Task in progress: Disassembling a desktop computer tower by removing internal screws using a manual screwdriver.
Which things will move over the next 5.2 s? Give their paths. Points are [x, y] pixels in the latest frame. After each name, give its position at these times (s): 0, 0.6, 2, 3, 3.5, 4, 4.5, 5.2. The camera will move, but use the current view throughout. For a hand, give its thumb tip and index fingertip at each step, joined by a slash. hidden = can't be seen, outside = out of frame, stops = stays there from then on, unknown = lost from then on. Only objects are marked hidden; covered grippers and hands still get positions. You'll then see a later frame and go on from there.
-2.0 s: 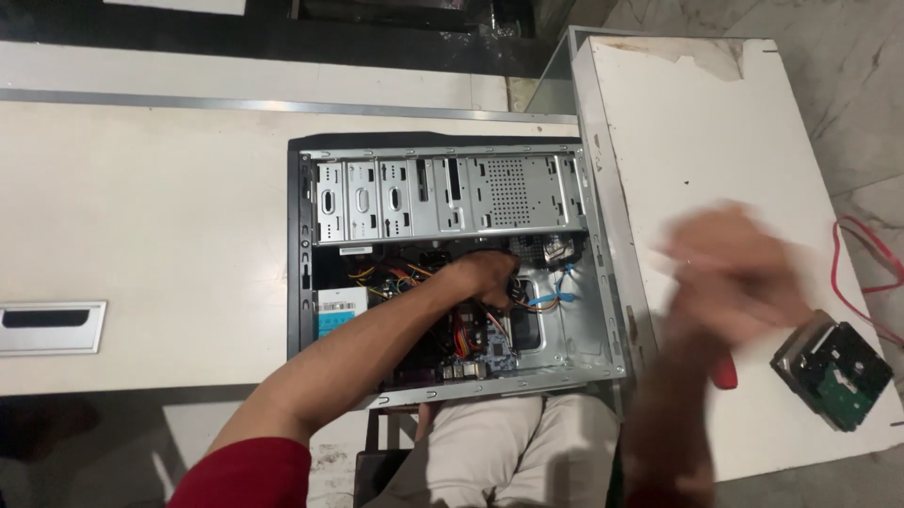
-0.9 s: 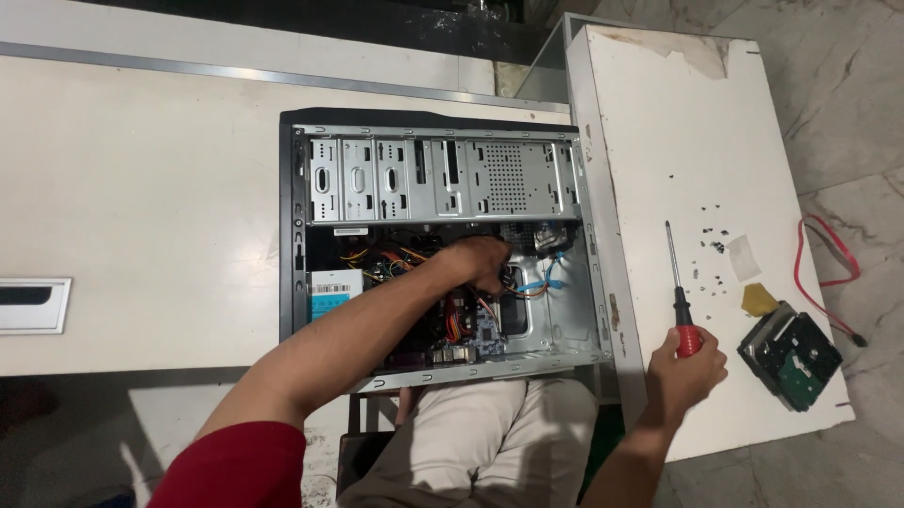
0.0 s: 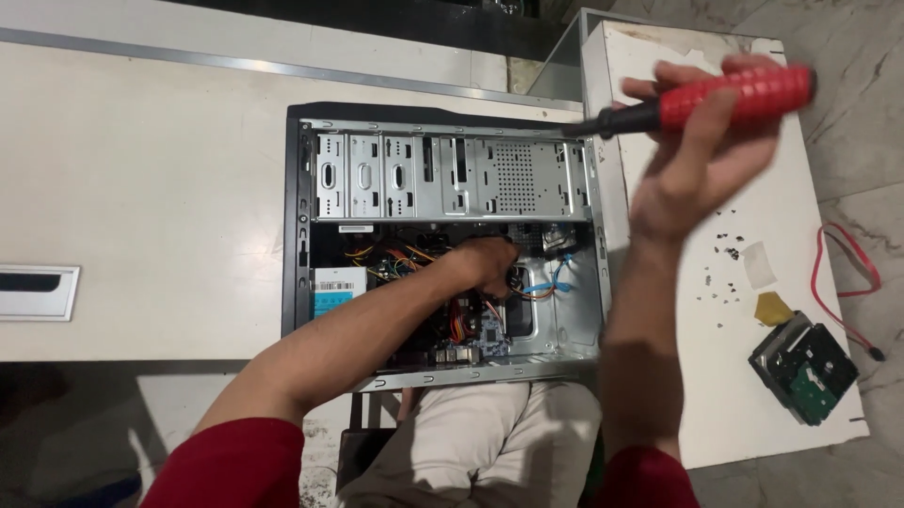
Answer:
red and black screwdriver: [636, 119] [566, 128] [528, 126] [589, 365] [581, 398] outside [482, 486] outside
open desktop computer tower: [445, 244] [442, 235] [443, 231] [439, 234] [426, 227] [430, 222] [430, 233] [434, 231]
left hand: [493, 292]/[509, 265] [524, 294]/[532, 264] [379, 142]/[363, 97] [322, 380]/[322, 385] [339, 370]/[327, 395] [352, 386]/[354, 379] [377, 351]/[367, 293] [383, 336]/[363, 281]
right hand: [710, 96]/[745, 59] [648, 105]/[612, 92] [570, 82]/[579, 74] [692, 386]/[658, 351] [672, 338]/[659, 318] [619, 450]/[603, 418] [536, 439]/[533, 428] [440, 493]/[434, 465]

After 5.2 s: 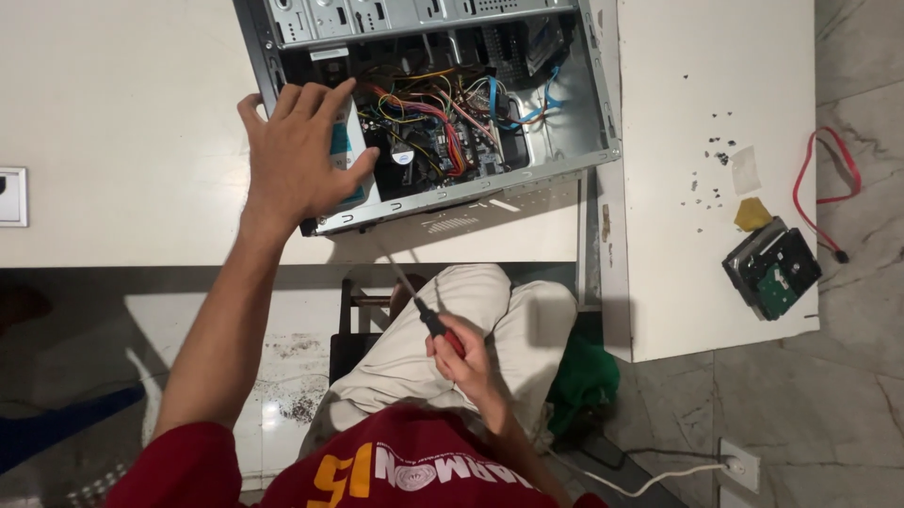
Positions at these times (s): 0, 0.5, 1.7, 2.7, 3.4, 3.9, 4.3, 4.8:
red and black screwdriver: [424, 310] [434, 304] [423, 328] [420, 330] [409, 332] stops
right hand: [436, 344]/[428, 319] [443, 340]/[443, 312] [448, 362]/[414, 357] [442, 349]/[421, 374] [415, 370]/[403, 345] [427, 357]/[402, 364] [429, 366]/[420, 347] [412, 366]/[390, 352]

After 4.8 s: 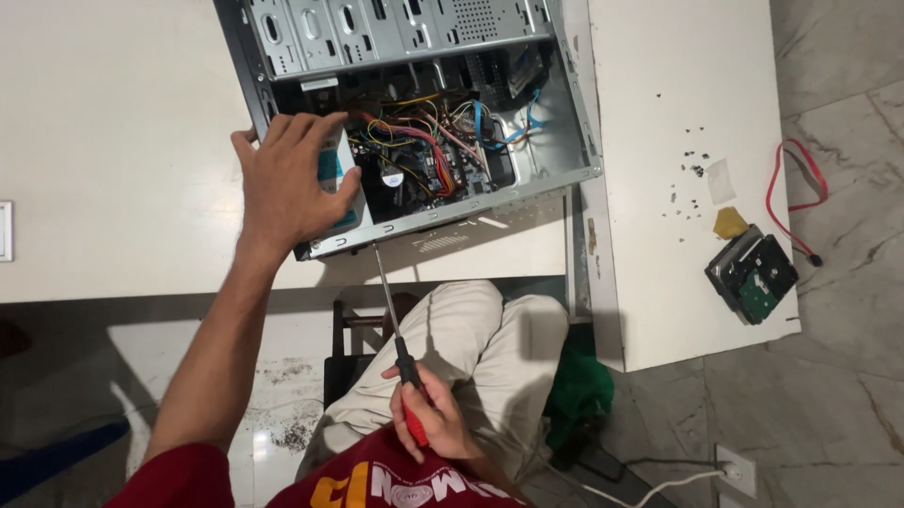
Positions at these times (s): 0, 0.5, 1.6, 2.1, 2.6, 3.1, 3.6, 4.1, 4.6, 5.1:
left hand: [355, 175]/[341, 116] [357, 174]/[342, 115] [361, 176]/[344, 116] [360, 174]/[343, 115] [360, 172]/[342, 115] [361, 175]/[344, 115] [357, 175]/[340, 114] [358, 174]/[341, 114] [358, 181]/[352, 133] [343, 312]/[340, 299]
right hand: [409, 386]/[387, 373] [439, 375]/[402, 382] [439, 370]/[406, 392] [443, 365]/[404, 365] [443, 373]/[409, 366] [438, 368]/[409, 368] [433, 380]/[414, 370] [431, 377]/[427, 350] [428, 373]/[399, 349] [426, 363]/[403, 343]

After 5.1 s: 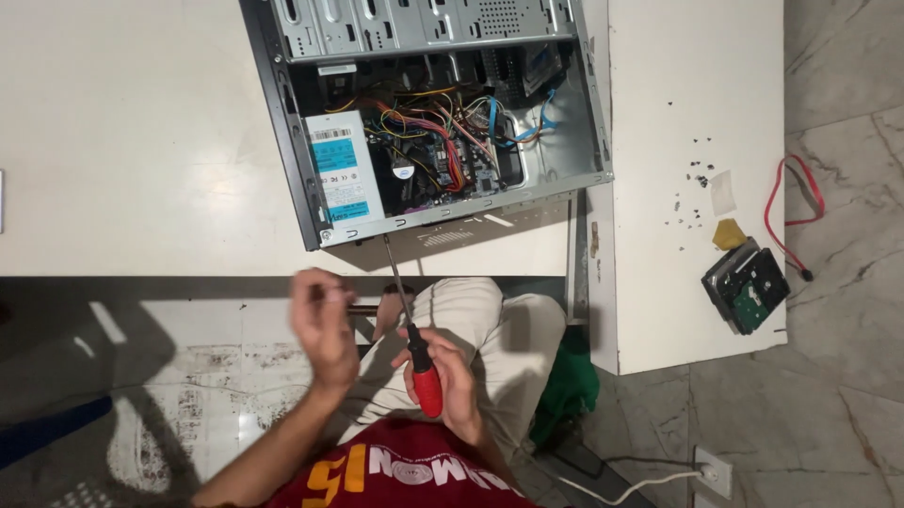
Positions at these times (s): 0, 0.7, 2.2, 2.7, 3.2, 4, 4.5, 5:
red and black screwdriver: [412, 332] [395, 329] [436, 333] [441, 325] [431, 324] [428, 324] [420, 328] [412, 329]
left hand: [346, 292]/[344, 279] [386, 280]/[409, 271] [371, 241]/[379, 240] [361, 270]/[368, 252] [391, 259]/[400, 247] [390, 256]/[400, 247] [391, 261]/[403, 254] [394, 263]/[411, 263]
right hand: [426, 348]/[404, 327] [410, 396]/[397, 366] [435, 373]/[430, 360] [448, 369]/[443, 350] [445, 358]/[437, 340] [443, 357]/[432, 342] [431, 373]/[431, 343] [418, 393]/[421, 358]

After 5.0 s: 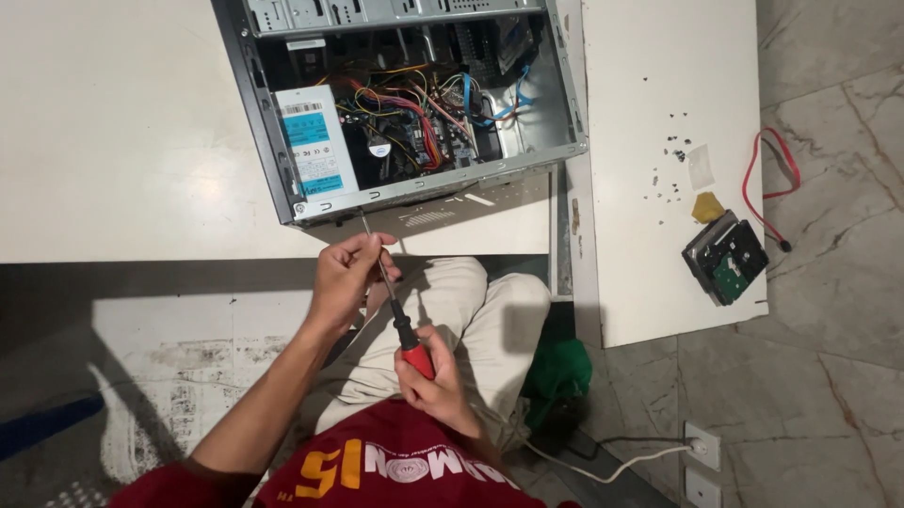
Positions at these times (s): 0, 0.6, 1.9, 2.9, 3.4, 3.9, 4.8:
left hand: [375, 240]/[392, 240] [370, 239]/[393, 240] [377, 237]/[380, 235] [381, 247]/[387, 226] [379, 242]/[386, 224] [373, 237]/[378, 224] [378, 238]/[385, 229]
right hand: [404, 370]/[406, 336] [421, 355]/[390, 351] [425, 349]/[402, 352] [414, 359]/[399, 355] [430, 344]/[403, 362] [429, 339]/[408, 369] [417, 341]/[405, 341]

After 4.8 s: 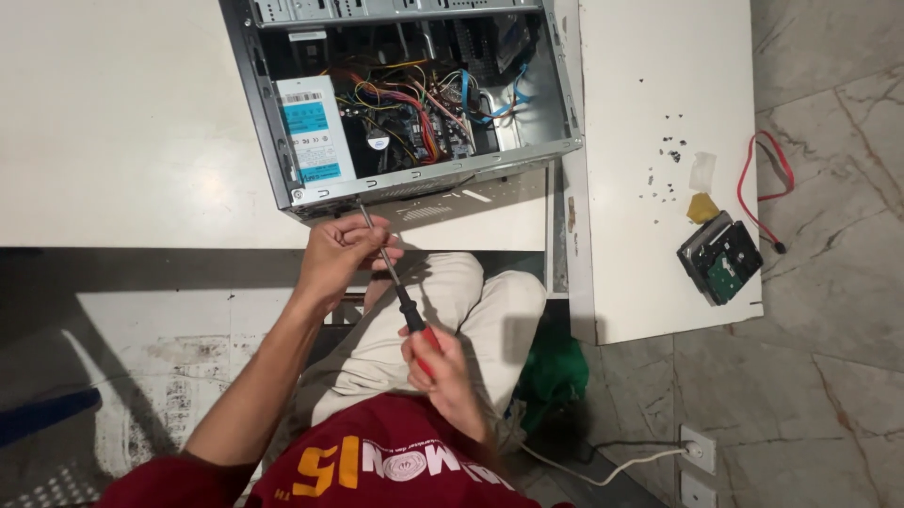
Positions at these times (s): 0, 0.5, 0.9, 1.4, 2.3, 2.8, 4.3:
red and black screwdriver: [403, 296] [397, 296] [409, 293] [406, 291] [410, 292] [412, 293] [417, 282]
left hand: [382, 233]/[389, 225] [384, 241]/[385, 234] [398, 258]/[402, 251] [404, 277]/[408, 270] [409, 284]/[419, 275] [405, 290]/[419, 270] [424, 288]/[430, 275]
right hand: [418, 336]/[406, 336] [397, 351]/[409, 329] [442, 336]/[428, 322] [435, 332]/[421, 323] [439, 323]/[418, 329] [431, 341]/[419, 326] [417, 337]/[433, 316]

